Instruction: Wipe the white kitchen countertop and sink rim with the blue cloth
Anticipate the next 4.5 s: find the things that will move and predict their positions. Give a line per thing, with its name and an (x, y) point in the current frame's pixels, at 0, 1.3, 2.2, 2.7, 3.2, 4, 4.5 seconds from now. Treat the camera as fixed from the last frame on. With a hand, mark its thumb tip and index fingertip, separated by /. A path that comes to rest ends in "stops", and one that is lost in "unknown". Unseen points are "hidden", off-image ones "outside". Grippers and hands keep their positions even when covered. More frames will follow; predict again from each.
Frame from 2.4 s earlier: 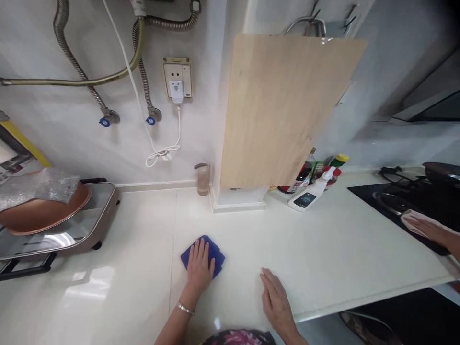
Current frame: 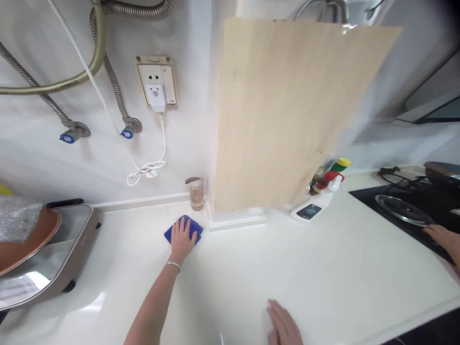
folded blue cloth: (183, 231) (199, 313) (148, 268) (164, 229) (176, 213) (200, 264) (210, 340)
left hand: (195, 232)/(189, 220) (216, 327)/(219, 296) (164, 261)/(155, 246) (178, 225)/(169, 214) (187, 216)/(186, 204) (214, 271)/(212, 249) outside/(228, 317)

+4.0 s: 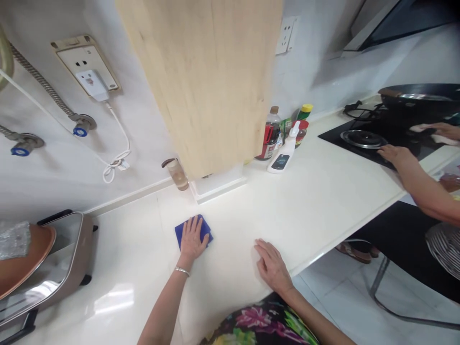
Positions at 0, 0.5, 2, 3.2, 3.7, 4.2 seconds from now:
folded blue cloth: (194, 233) (211, 281) (102, 300) (116, 231) (118, 225) (165, 217)
left hand: (206, 234)/(202, 219) (226, 287)/(221, 262) (115, 275)/(94, 284) (126, 219)/(113, 219) (129, 213)/(116, 213) (176, 212)/(168, 204)

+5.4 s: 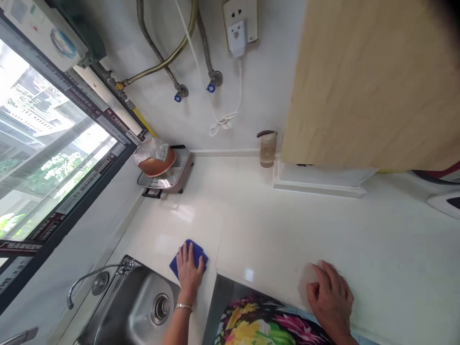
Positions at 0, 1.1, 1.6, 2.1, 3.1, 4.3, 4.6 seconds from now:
folded blue cloth: (189, 261) (139, 242) (136, 230) (155, 211) (218, 239) (162, 236) (195, 235)
left hand: (199, 257)/(191, 244) (146, 232)/(137, 230) (144, 220)/(135, 219) (163, 203)/(156, 202) (228, 246)/(228, 227) (171, 228)/(162, 222) (206, 234)/(200, 220)

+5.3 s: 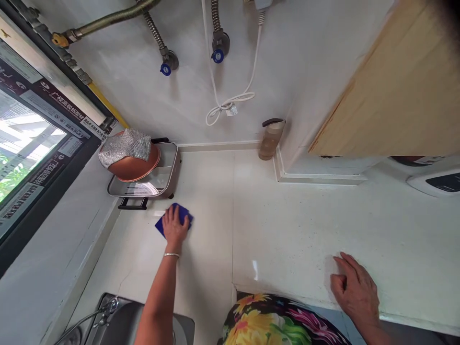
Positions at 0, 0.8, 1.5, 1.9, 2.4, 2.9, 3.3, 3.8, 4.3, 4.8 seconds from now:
folded blue cloth: (174, 221) (186, 272) (172, 222) (152, 213) (122, 234) (118, 266) (146, 272) (169, 260) (179, 215) (227, 204)
left hand: (185, 217)/(177, 207) (196, 269)/(189, 251) (183, 216)/(174, 207) (163, 204)/(154, 200) (133, 222)/(123, 219) (127, 250)/(113, 250) (157, 258)/(143, 252) (181, 250)/(169, 240) (189, 206)/(178, 199) (241, 206)/(234, 191)

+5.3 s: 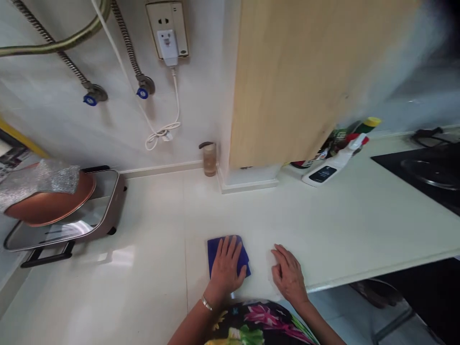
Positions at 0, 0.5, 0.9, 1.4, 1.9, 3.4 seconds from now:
folded blue cloth: (229, 257) (216, 261) (210, 220) (198, 192) (192, 179) (258, 235)
left hand: (243, 269)/(242, 244) (228, 269)/(231, 248) (221, 222)/(219, 207) (209, 191)/(204, 182) (202, 179)/(200, 171) (271, 243)/(270, 224)
right hand: (278, 267)/(272, 251) (279, 265)/(272, 249) (277, 265)/(271, 249) (277, 266)/(271, 248) (278, 267)/(271, 248) (287, 264)/(290, 248)

